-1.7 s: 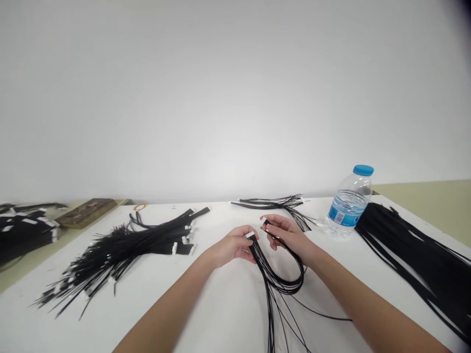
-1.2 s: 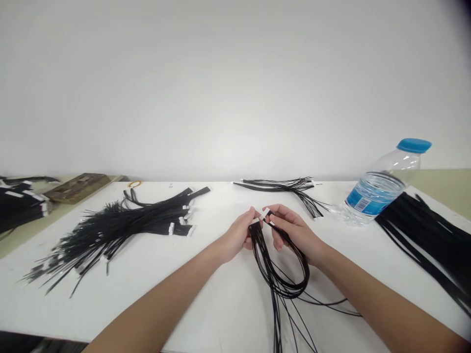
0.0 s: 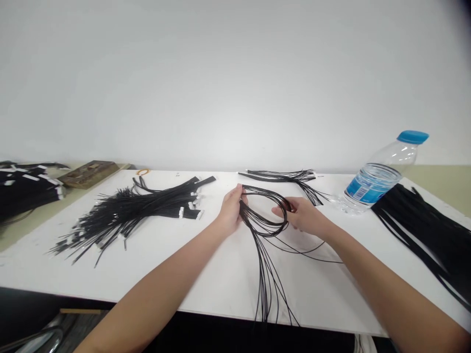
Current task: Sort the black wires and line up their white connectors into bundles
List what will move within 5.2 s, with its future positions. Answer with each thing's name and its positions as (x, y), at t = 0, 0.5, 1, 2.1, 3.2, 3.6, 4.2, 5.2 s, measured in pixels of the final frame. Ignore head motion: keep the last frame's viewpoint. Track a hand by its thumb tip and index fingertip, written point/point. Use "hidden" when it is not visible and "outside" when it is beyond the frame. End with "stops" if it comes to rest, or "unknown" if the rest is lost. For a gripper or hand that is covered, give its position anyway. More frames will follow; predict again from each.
black wire harness with white connectors: (261, 224) (280, 227) (278, 214) (285, 221) (281, 228) (281, 231) (281, 232) (279, 223)
left hand: (242, 181)/(245, 193) (257, 192)/(262, 202) (246, 188)/(254, 195) (251, 190)/(259, 197) (253, 192)/(261, 204) (252, 193)/(260, 206) (253, 193)/(262, 207) (248, 189)/(258, 202)
right hand: (273, 213)/(283, 216) (289, 185)/(295, 197) (283, 198)/(301, 190) (270, 217)/(274, 220) (293, 192)/(287, 177) (278, 203)/(281, 206) (279, 205)/(281, 208) (280, 206)/(282, 201)

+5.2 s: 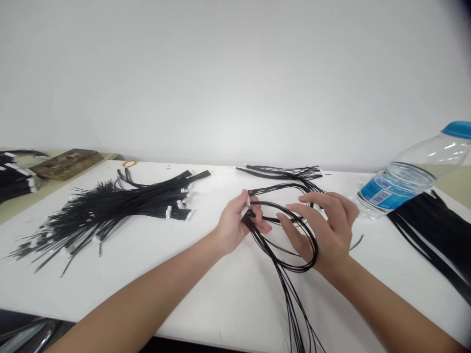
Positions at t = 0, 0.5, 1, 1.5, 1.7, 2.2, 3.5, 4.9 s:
left hand: (246, 190)/(258, 206) (244, 190)/(255, 200) (246, 192)/(257, 201) (248, 193)/(258, 203) (250, 192)/(260, 203) (253, 194)/(262, 204) (241, 186)/(252, 196) (252, 192)/(261, 208)
right hand: (285, 214)/(289, 208) (265, 232)/(264, 233) (267, 232)/(263, 232) (267, 231)/(264, 230) (267, 230)/(264, 229) (271, 230)/(267, 232) (354, 178)/(344, 171) (297, 207)/(301, 212)

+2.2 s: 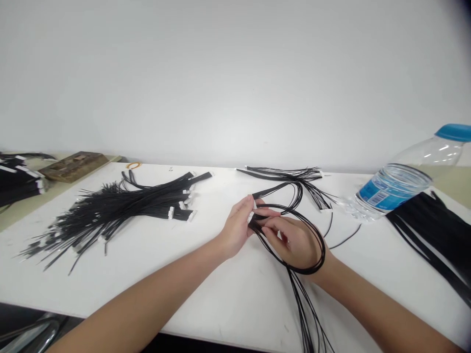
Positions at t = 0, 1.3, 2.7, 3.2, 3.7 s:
black wire harness with white connectors: (288, 233) (277, 228) (283, 240) stops
left hand: (252, 196)/(261, 205) (241, 188)/(252, 197) (252, 193)/(260, 208) stops
right hand: (271, 230)/(267, 232) (350, 179)/(340, 173) (295, 208)/(299, 212) (296, 199)/(298, 207) (294, 204)/(296, 217)

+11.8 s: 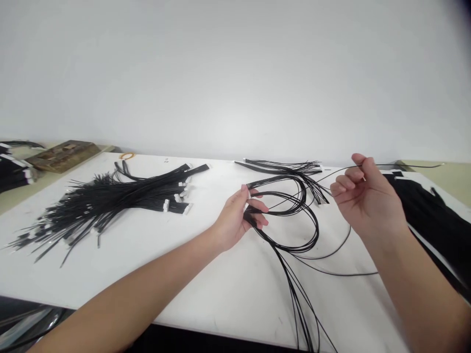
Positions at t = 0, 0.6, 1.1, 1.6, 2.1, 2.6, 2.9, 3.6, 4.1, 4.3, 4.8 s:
black wire harness with white connectors: (284, 222) (285, 235) (287, 239) stops
left hand: (246, 184)/(257, 194) (256, 190)/(268, 203) (259, 192)/(274, 206) (258, 191)/(275, 204) (257, 191)/(275, 204) (255, 190)/(274, 203) (254, 189)/(275, 203) (256, 190)/(275, 200) (257, 191)/(275, 201) (258, 191)/(274, 202) (258, 191)/(274, 209)
right hand: (370, 158)/(359, 158) (297, 206)/(295, 205) (297, 207)/(298, 211) (298, 210)/(296, 217) (293, 220)/(290, 226) (294, 218)/(291, 225) (294, 215)/(294, 223) (295, 214)/(292, 216) (294, 216)/(293, 219) (294, 217)/(292, 219) (296, 212)/(294, 213)

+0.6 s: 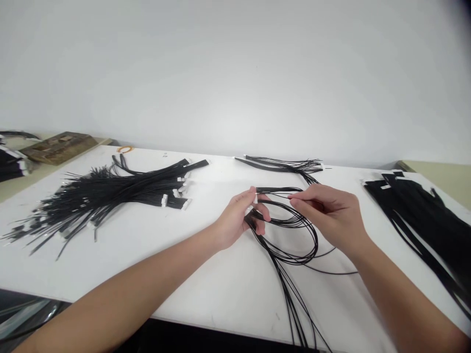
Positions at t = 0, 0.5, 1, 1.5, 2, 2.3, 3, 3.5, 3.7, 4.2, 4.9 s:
black wire harness with white connectors: (284, 232) (286, 237) (285, 237) (283, 239) (282, 238) (282, 237) (281, 234) (281, 236) (282, 236) (284, 236) (283, 243)
left hand: (256, 187)/(268, 201) (259, 189)/(274, 203) (257, 188)/(274, 201) (257, 188)/(274, 201) (255, 187)/(274, 200) (254, 185)/(274, 201) (255, 186)/(275, 198) (257, 188)/(275, 198) (258, 187)/(274, 200) (258, 187)/(274, 207) (265, 194)/(272, 217)
right hand: (297, 204)/(295, 203) (297, 205)/(298, 209) (298, 208)/(296, 215) (292, 218)/(290, 224) (294, 216)/(291, 223) (294, 213)/(294, 221) (295, 212)/(291, 214) (294, 213)/(292, 216) (293, 215)/(291, 216) (296, 210)/(294, 211) (286, 211)/(280, 208)

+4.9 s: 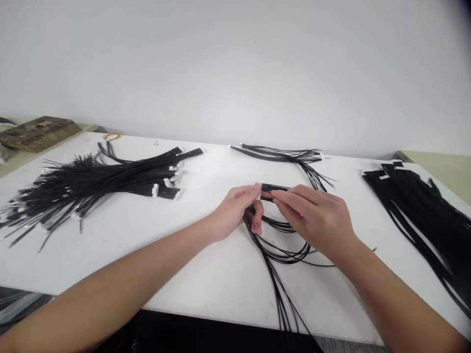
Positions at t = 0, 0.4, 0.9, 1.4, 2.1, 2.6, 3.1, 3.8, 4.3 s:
black wire harness with white connectors: (279, 233) (279, 235) (281, 235) (278, 229) (282, 207) (286, 217) (289, 217) (290, 208) (279, 201)
left hand: (261, 183)/(268, 207) (260, 183)/(269, 204) (262, 183)/(273, 199) (255, 175)/(265, 190) (241, 168)/(253, 175) (251, 176)/(264, 184) (254, 178)/(262, 187) (248, 169)/(257, 179) (234, 157)/(243, 167)
right hand: (283, 201)/(277, 198) (280, 202)/(273, 200) (282, 196)/(279, 193) (291, 184)/(290, 182) (264, 212)/(266, 216) (270, 211)/(266, 213) (288, 204)/(289, 209) (352, 187)/(349, 192) (440, 260)/(417, 258)

